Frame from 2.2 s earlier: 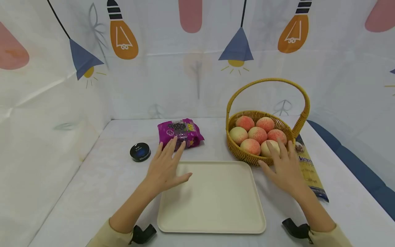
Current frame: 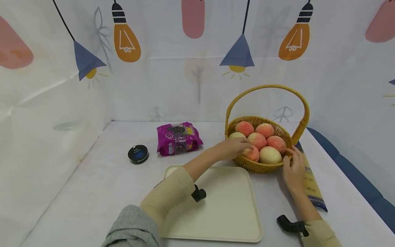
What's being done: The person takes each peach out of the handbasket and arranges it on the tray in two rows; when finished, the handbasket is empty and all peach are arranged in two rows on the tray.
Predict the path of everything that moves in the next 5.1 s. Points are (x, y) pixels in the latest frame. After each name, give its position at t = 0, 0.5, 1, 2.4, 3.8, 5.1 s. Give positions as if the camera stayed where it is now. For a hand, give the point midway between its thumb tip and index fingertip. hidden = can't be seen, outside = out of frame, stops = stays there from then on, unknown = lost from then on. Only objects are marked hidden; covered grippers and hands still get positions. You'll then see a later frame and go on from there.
left hand: (252, 151) (256, 157) (258, 155) (260, 158) (263, 157) (266, 156)

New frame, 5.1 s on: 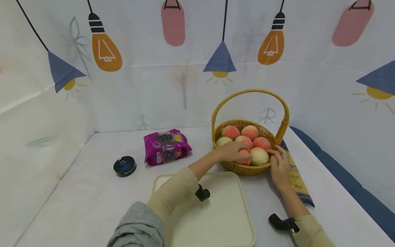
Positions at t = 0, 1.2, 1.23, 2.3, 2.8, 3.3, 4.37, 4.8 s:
pink and cream peach: (243, 157) (242, 151) (242, 151) (214, 165) (194, 169) (173, 177) (167, 183) (168, 184)
left hand: (253, 156) (249, 157) (249, 157) (220, 170) (200, 173) (181, 179) (175, 186) (173, 189)

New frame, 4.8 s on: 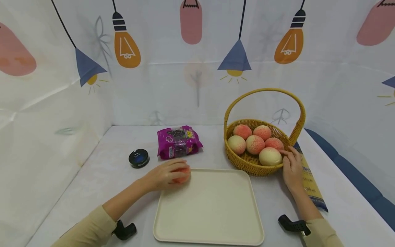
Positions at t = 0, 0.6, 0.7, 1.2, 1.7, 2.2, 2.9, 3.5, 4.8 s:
left hand: (184, 183) (191, 178) (195, 177) (221, 174) (243, 167) (244, 153) (247, 148) stops

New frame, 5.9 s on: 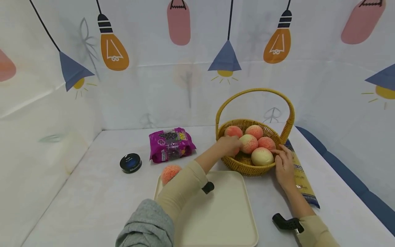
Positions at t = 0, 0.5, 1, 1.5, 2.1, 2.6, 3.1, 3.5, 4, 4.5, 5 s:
pink and cream peach: hidden (234, 148) (236, 148) (238, 146) (229, 149) (214, 152) (202, 162) (199, 169) (198, 175) stops
left hand: (239, 153) (240, 152) (244, 152) (246, 150) (236, 154) (220, 158) (208, 170) (205, 177) (204, 182) (206, 189) (205, 188)

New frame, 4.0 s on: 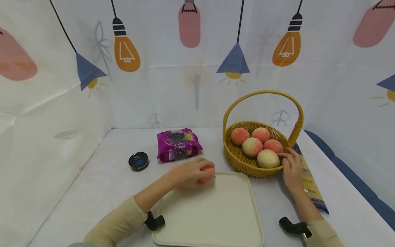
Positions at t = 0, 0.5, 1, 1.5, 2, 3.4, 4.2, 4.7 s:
pink and cream peach: (206, 174) (205, 178) (205, 178) (209, 180) (214, 182) (211, 178) stops
left hand: (210, 182) (212, 189) (212, 188) (213, 184) (216, 182) (241, 168) (258, 160) (269, 160)

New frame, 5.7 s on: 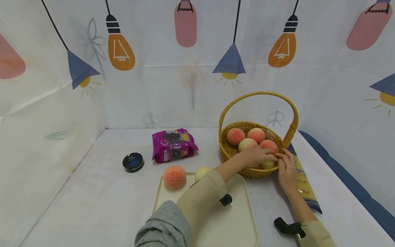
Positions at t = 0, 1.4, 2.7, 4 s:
mostly cream peach: (267, 161) (270, 156) (242, 161) (227, 173)
left hand: (274, 164) (279, 163) (249, 169) (232, 183)

